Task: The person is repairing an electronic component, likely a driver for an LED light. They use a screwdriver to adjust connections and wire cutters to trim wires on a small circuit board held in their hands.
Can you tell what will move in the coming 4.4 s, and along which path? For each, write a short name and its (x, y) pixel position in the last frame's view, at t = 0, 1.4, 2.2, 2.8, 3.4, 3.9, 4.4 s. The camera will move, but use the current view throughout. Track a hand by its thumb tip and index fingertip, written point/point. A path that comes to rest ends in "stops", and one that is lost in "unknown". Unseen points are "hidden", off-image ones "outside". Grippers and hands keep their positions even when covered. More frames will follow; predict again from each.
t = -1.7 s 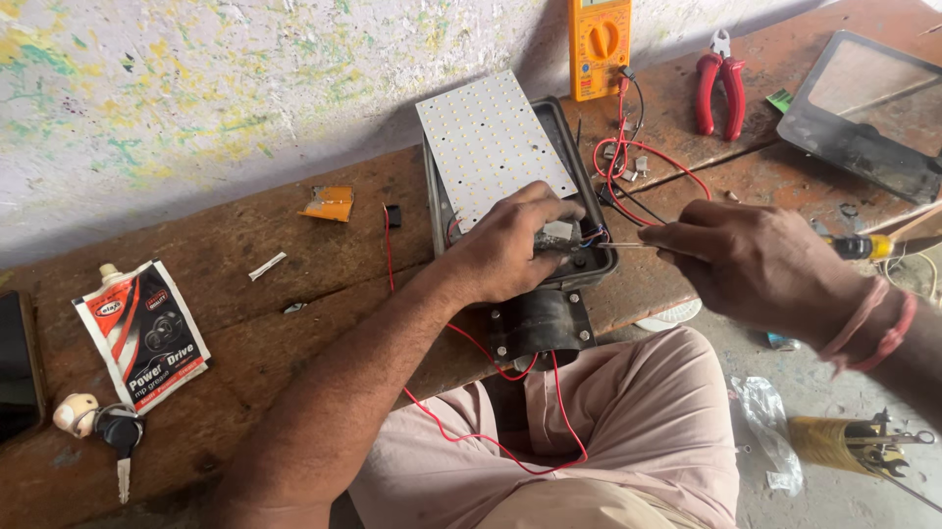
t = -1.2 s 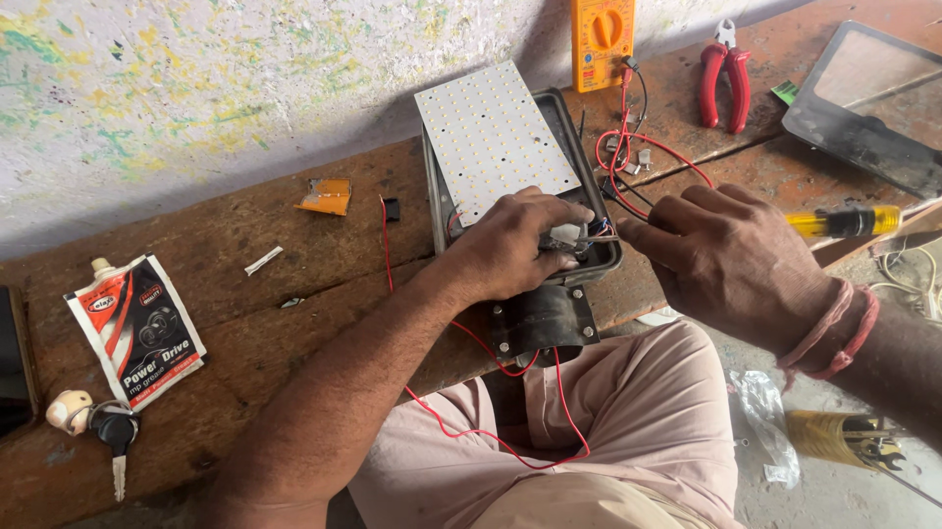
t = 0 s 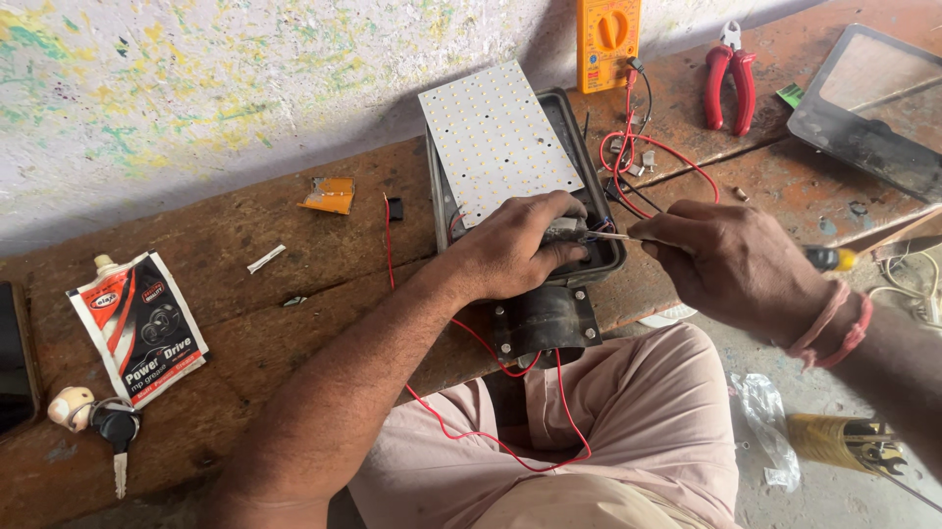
yellow-handled screwdriver: (802, 257) (711, 251) (703, 229) (654, 224) (643, 206) (690, 179) (692, 344)
left hand: (583, 252)/(582, 216) (574, 254)/(592, 217) (571, 256)/(598, 220) (569, 268)/(600, 174) (566, 274)/(594, 168) (573, 271)/(598, 162) (570, 264)/(588, 214)
right hand: (657, 250)/(638, 233) (639, 248)/(620, 232) (652, 207)/(644, 191) (590, 255)/(584, 240) (601, 218)/(600, 208) (666, 181)/(678, 169) (738, 265)/(705, 303)

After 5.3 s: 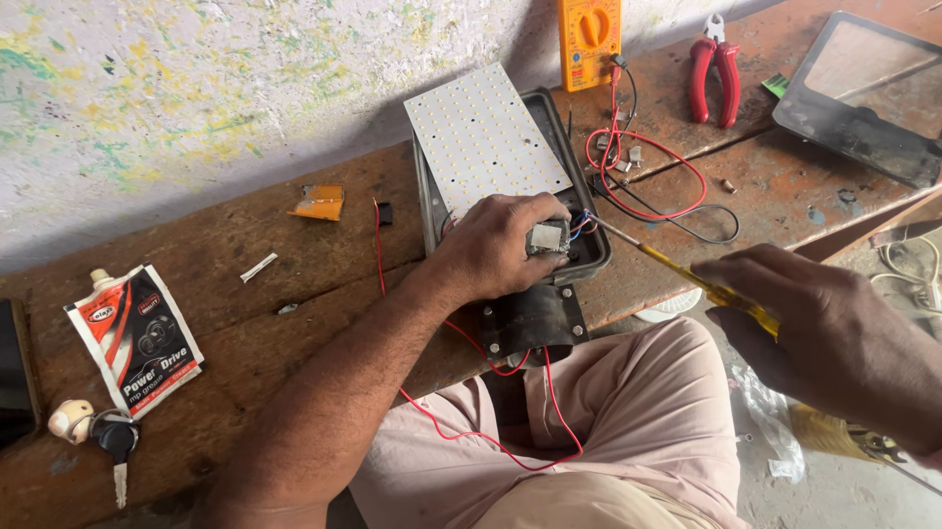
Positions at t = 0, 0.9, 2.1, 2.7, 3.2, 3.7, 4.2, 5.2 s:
yellow-handled screwdriver: (706, 287) (696, 274) (694, 256) (697, 244) (710, 239) (700, 196) (689, 177) (689, 177)
right hand: (719, 318)/(703, 273) (730, 297)/(721, 266) (739, 278)/(714, 261) (720, 266)/(707, 244) (760, 258)/(740, 234) (716, 220)/(697, 203) (584, 250)/(588, 218) (644, 211)/(651, 201)

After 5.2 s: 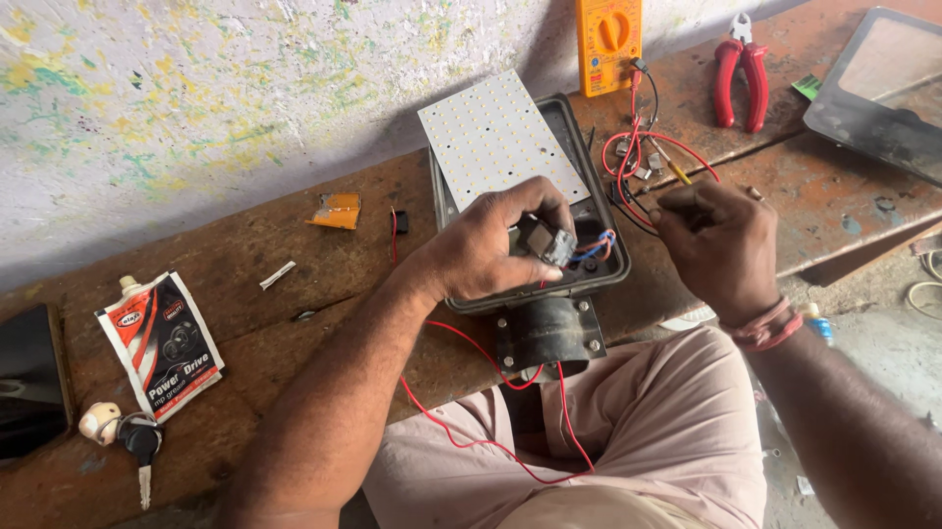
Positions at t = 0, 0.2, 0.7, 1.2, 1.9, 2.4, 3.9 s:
yellow-handled screwdriver: (683, 179) (683, 179) (683, 179) (683, 179) (683, 179) (683, 179) (698, 208)
small LED driver circuit board with wires: (548, 242) (555, 262) hidden hidden (567, 231) (565, 227) (533, 205)
left hand: (556, 278)/(563, 228) (559, 301)/(561, 241) (625, 425)/(663, 401) (606, 408)/(658, 342) (570, 267)/(585, 206) (553, 248)/(576, 197) (545, 226)/(553, 183)
right hand: (659, 215)/(667, 204) (667, 230)/(686, 198) (736, 276)/(764, 255) (761, 303)/(786, 274) (695, 245)/(714, 228) (585, 237)/(590, 227) (689, 215)/(707, 191)

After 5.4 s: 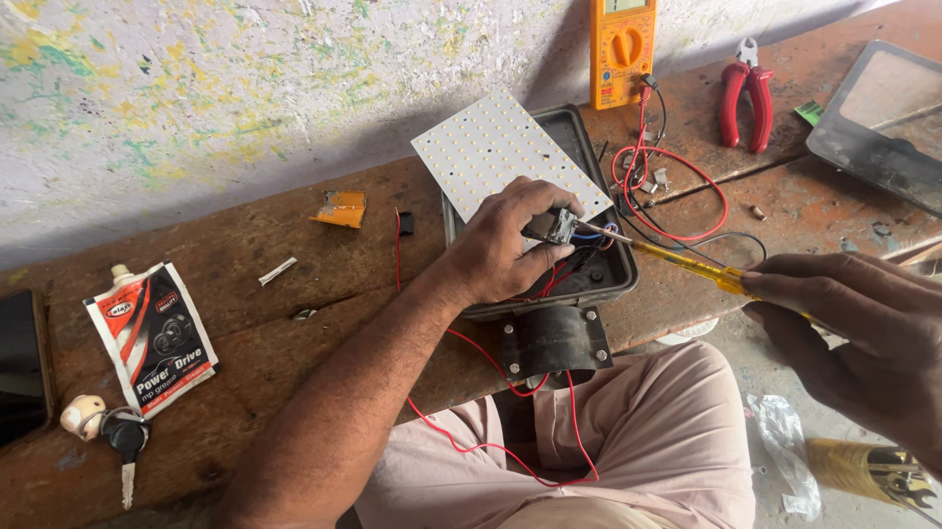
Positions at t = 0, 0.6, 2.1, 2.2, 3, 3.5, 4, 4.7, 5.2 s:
yellow-handled screwdriver: (714, 273) (708, 265) (725, 233) stops
small LED driver circuit board with wires: (553, 226) (558, 230) (556, 230) (559, 229) (556, 237) (562, 239) (558, 228) (557, 209) (556, 206)
left hand: (564, 252)/(573, 212) (577, 261)/(573, 218) (569, 265)/(574, 207) (573, 263)/(574, 208) (562, 260)/(568, 218) (554, 261)/(569, 221) (575, 263)/(566, 209) (564, 247)/(565, 191) (562, 240)/(564, 189)
right hand: (756, 301)/(749, 273) (746, 295)/(734, 274) (616, 240)/(618, 223) (587, 245)/(592, 236) (582, 248)/(578, 253) (593, 246)/(591, 256) (584, 246)/(577, 254) (585, 246)/(579, 242) (592, 233)/(583, 227)

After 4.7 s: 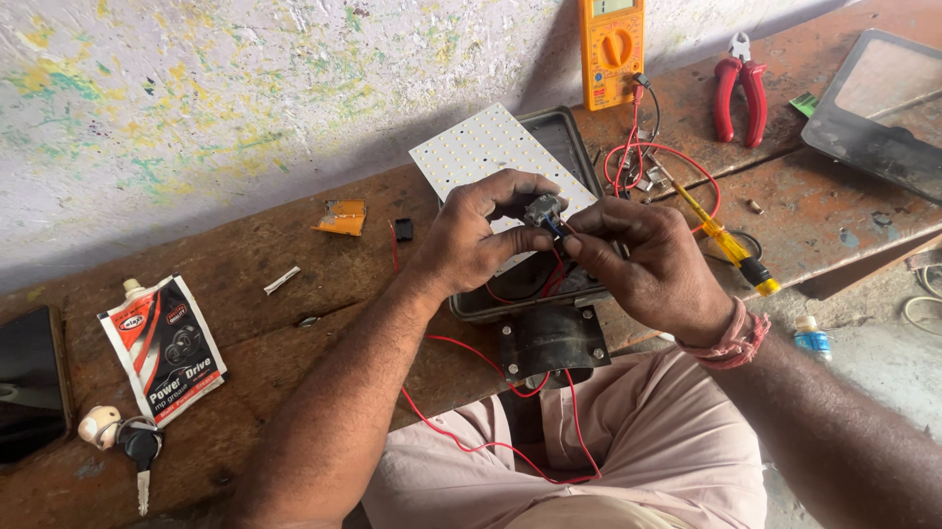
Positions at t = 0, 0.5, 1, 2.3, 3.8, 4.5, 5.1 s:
red-handled wire cutters: (740, 88) (740, 88) (740, 88) (740, 88) (631, 219) (627, 227) (617, 243)
left hand: (553, 247)/(553, 192) (551, 240)/(552, 190) (547, 237)/(554, 194) (553, 248)/(556, 206) (548, 237)/(552, 196) (552, 232)/(552, 174) (548, 228)/(558, 184)
right hand: (573, 245)/(567, 242) (579, 232)/(570, 227) (554, 256)/(561, 242) (609, 204)/(616, 189) (658, 263)/(629, 212) (655, 271)/(625, 215) (633, 309)/(621, 285)

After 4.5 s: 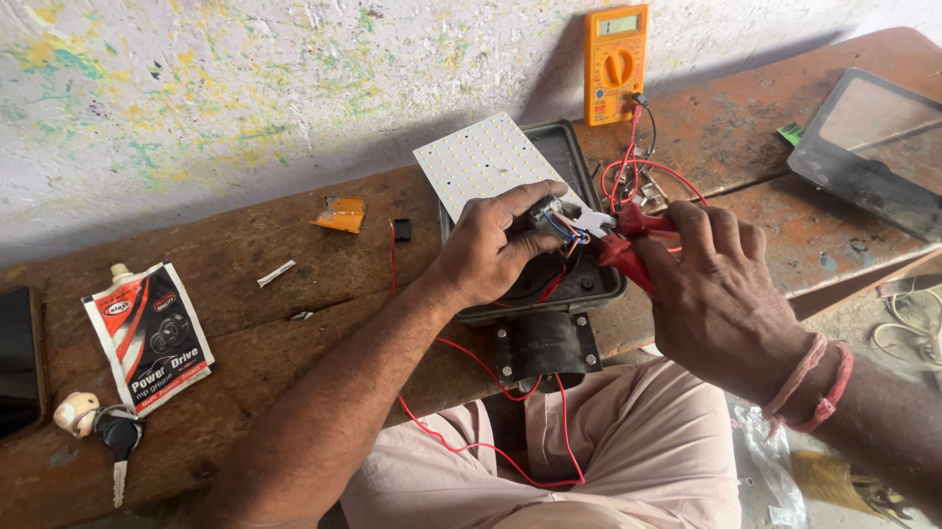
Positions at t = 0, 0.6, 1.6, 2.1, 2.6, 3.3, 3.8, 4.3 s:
red-handled wire cutters: (633, 240) (622, 255) (640, 253) (634, 271) (755, 191) (757, 206) stops
left hand: (556, 242)/(559, 184) (553, 237)/(565, 195) (562, 248)/(569, 200) (560, 244)/(567, 205) (554, 242)/(568, 198) (558, 240)/(555, 204) (550, 232)/(538, 199) (544, 214)/(544, 203)
right hand: (655, 284)/(628, 229) (631, 320)/(620, 296) (672, 314)/(646, 256) (627, 320)/(649, 302) (744, 233)/(768, 226) (590, 242)/(583, 186) (571, 224)/(548, 188) (565, 239)/(555, 195)

